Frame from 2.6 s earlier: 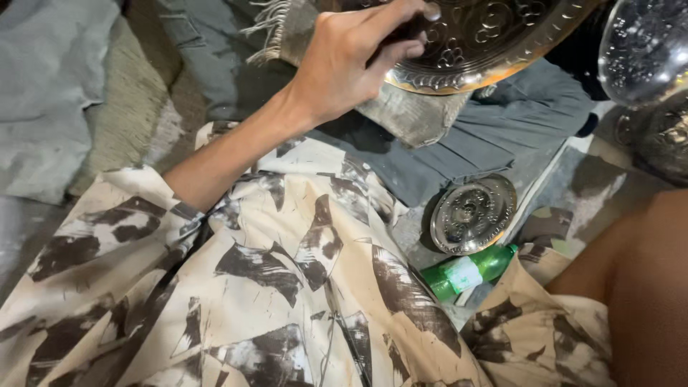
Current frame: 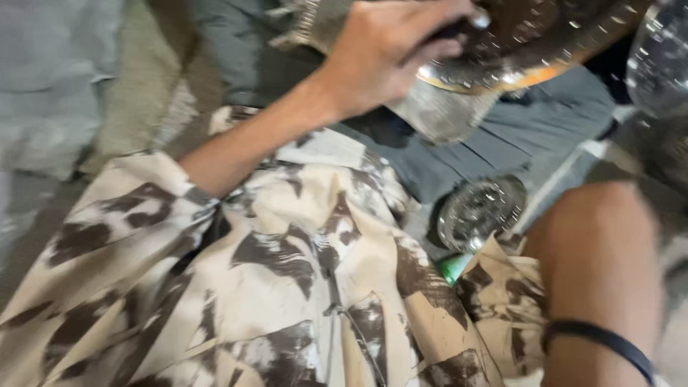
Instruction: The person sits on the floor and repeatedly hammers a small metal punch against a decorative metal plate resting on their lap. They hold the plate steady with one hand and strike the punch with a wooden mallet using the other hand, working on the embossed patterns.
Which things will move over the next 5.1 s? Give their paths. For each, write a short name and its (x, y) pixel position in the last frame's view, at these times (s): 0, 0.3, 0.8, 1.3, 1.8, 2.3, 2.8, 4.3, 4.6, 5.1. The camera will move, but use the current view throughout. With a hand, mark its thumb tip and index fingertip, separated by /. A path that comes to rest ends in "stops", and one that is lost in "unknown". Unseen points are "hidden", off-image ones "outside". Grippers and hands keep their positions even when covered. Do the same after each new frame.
small metal punch: (471, 24) (463, 24) (448, 29) (430, 15) (448, 31) (450, 39) (442, 46) (446, 80) (442, 76) (443, 63)
dark wooden mallet stick: hidden hidden hidden hidden hidden (557, 109) (573, 120) (550, 116) (582, 123) (481, 37)
large embossed metal plate: (511, 30) (516, 30) (496, 24) (488, 17) (478, 17) (471, 21) (467, 22) (457, 11) (458, 6) (454, 2)
left hand: (462, 47)/(486, 2) (462, 44)/outside (439, 58)/(451, 15) (438, 50)/(447, 9) (422, 52)/(460, 17) (420, 48)/(457, 27) (416, 49)/(453, 31) (398, 68)/(459, 67) (395, 65)/(456, 63) (404, 50)/(457, 44)
right hand: (510, 207)/(506, 209) (461, 198)/(458, 202) (473, 188)/(477, 186) (490, 162)/(507, 155) (433, 72)/(466, 47) (502, 107)/(567, 108) (518, 116)/(593, 86) (483, 135)/(553, 140) (477, 124)/(551, 123) (489, 106)/(535, 63)

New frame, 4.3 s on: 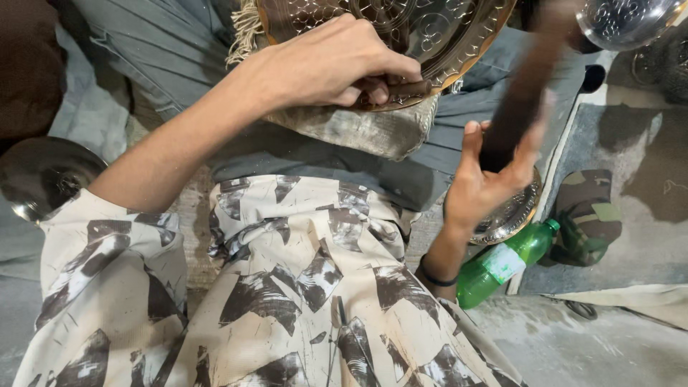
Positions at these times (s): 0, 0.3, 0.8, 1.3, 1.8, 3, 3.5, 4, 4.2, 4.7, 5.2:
small metal punch: (406, 90) (402, 88) (399, 77) (373, 53) (352, 41) (389, 61) (404, 56) (406, 70) (407, 75) (412, 92) (418, 87)
dark wooden mallet stick: (525, 86) (555, 84) (425, 42) (533, 23) outside (567, 48) (572, 50) (455, 59) (452, 62) (466, 103) (522, 83)
large embossed metal plate: (392, 30) (392, 26) (387, 24) (391, 24) (382, 20) (387, 19) (387, 25) (381, 29) (381, 25) (382, 26) (385, 32)
left hand: (361, 96)/(414, 76) (357, 94)/(409, 73) (360, 78)/(405, 57) (348, 71)/(378, 31) (339, 66)/(347, 37) (384, 86)/(401, 43) (370, 73)/(403, 42) (376, 80)/(407, 58) (371, 90)/(415, 57) (365, 95)/(415, 81) (381, 97)/(417, 75)
right hand: (467, 125)/(535, 108) (456, 117)/(523, 94) (462, 96)/(481, 48) (478, 71)/(487, 11) (500, 35)/outside (505, 47)/(544, 41) (520, 73)/(624, 22) (470, 98)/(497, 44) (478, 90)/(546, 38) (449, 128)/(501, 94) (466, 121)/(538, 92)

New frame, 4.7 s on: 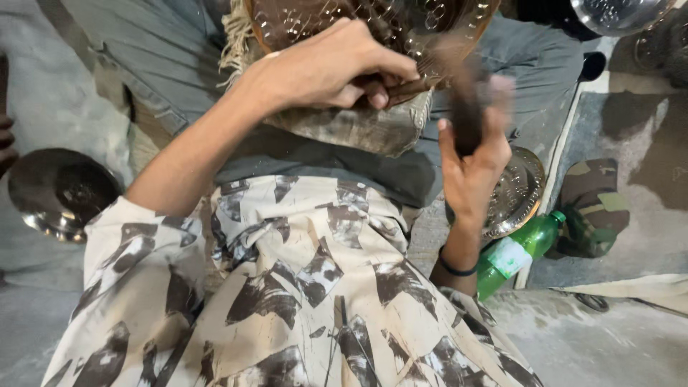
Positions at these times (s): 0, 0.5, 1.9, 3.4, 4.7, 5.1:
small metal punch: (409, 88) (415, 82) (354, 51) (381, 57) stops
dark wooden mallet stick: (464, 97) (521, 75) (436, 9) (444, 61) (548, 129) (539, 85)
large embossed metal plate: (376, 24) (379, 30) (376, 26) (371, 21) (377, 9) (377, 19)
left hand: (363, 94)/(411, 77) (379, 94)/(413, 70) (349, 73)/(350, 37) (370, 78)/(387, 40) (366, 75)/(384, 45) (365, 70)/(391, 41)
right hand: (448, 123)/(500, 86) (465, 115)/(537, 82) (497, 49)/outside (467, 94)/(489, 39) (476, 100)/(528, 85) (469, 111)/(508, 93)

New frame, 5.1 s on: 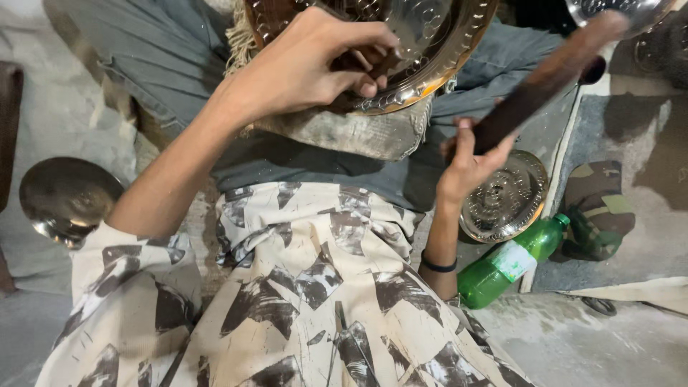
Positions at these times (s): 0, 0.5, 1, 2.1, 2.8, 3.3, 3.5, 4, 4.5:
small metal punch: (385, 65) (407, 85) (405, 88) (355, 53) (391, 67) (398, 83) (397, 91) (399, 83) (397, 83)
dark wooden mallet stick: (540, 88) (544, 92) (511, 92) (473, 36) (553, 67) (445, 94) (439, 105) (449, 111) (473, 121)
large embossed metal plate: (376, 27) (380, 36) (381, 34) (378, 43) (387, 34) (382, 29) (381, 30) (380, 22) (383, 29)
left hand: (366, 77)/(390, 49) (361, 95)/(412, 72) (362, 98)/(411, 76) (346, 76)/(349, 36) (367, 81)/(398, 51) (377, 98)/(402, 68) (363, 97)/(398, 79) (372, 98)/(403, 72) (363, 98)/(400, 72)
right hand: (470, 115)/(509, 97) (459, 129)/(497, 116) (468, 106)/(566, 78) (487, 80)/(458, 18) (507, 97)/(600, 65) (448, 140)/(496, 78) (448, 150)/(517, 101) (434, 157)/(482, 115) (457, 126)/(532, 99)

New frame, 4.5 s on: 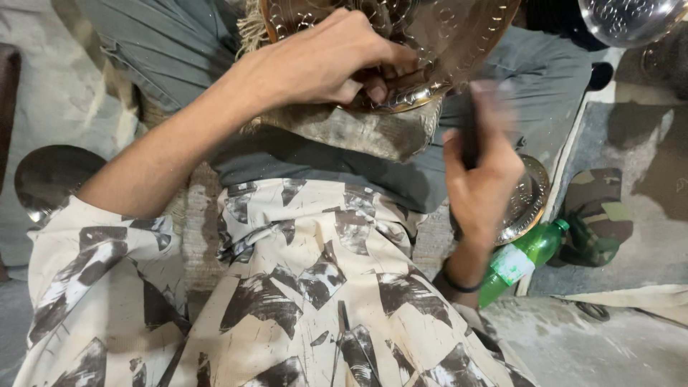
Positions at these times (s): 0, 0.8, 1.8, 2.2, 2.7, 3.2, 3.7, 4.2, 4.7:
small metal punch: (404, 82) (368, 50) (397, 89) (391, 77) (390, 80) (385, 73) (349, 42) (321, 58) (383, 50)
dark wooden mallet stick: (478, 124) (435, 31) (488, 99) (432, 107) (558, 98) (584, 69) (538, 19) (476, 22) (552, 32)
large embossed metal plate: (392, 27) (386, 34) (389, 17) (386, 4) (389, 18) (393, 26) (392, 22) (385, 27) (391, 25)
left hand: (370, 96)/(409, 71) (340, 72)/(369, 30) (369, 102)/(399, 77) (354, 89)/(392, 65) (363, 89)/(395, 65) (367, 81)/(387, 60) (333, 67)/(345, 26) (337, 64)/(327, 34) (380, 76)/(392, 31)
right hand: (462, 128)/(540, 104) (475, 69)/(483, 2) (437, 145)/(476, 119) (418, 150)/(465, 112) (455, 124)/(527, 92) (452, 103)/(477, 60) (476, 62)/outside (474, 60)/outside (492, 40)/(550, 21)

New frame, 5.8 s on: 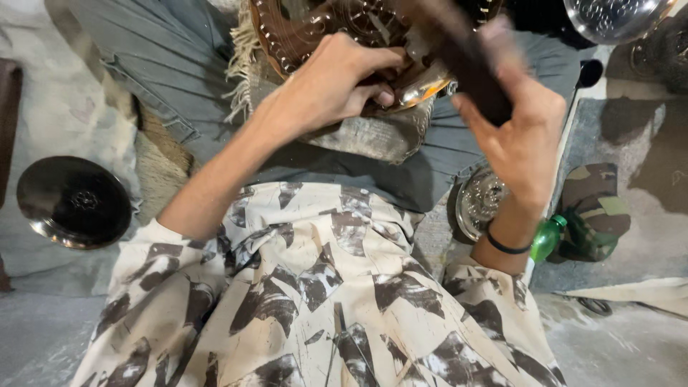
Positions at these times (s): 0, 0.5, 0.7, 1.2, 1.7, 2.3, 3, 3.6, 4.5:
small metal punch: (400, 75) (409, 98) (405, 81) (406, 80) (387, 68) (367, 59) (388, 72) (395, 96) (403, 79)
dark wooden mallet stick: (460, 56) (540, 79) (467, 81) (506, 86) (438, 54) (417, 33) (430, 64) (493, 86) (512, 83)
large embossed metal plate: (376, 27) (376, 29) (375, 25) (373, 28) (377, 34) (370, 48) (373, 29) (369, 29) (375, 33)
left hand: (374, 85)/(404, 59) (370, 104)/(408, 87) (378, 95)/(409, 67) (376, 91)/(408, 66) (357, 82)/(387, 53) (344, 80)/(364, 45) (362, 88)/(388, 61) (358, 101)/(396, 81) (373, 93)/(405, 61)
right hand: (459, 93)/(507, 28) (450, 125)/(516, 91) (448, 126)/(504, 87) (477, 101)/(569, 67) (466, 76)/(491, 24) (479, 74)/(455, 11) (466, 101)/(494, 52) (442, 121)/(490, 79) (451, 124)/(525, 88)

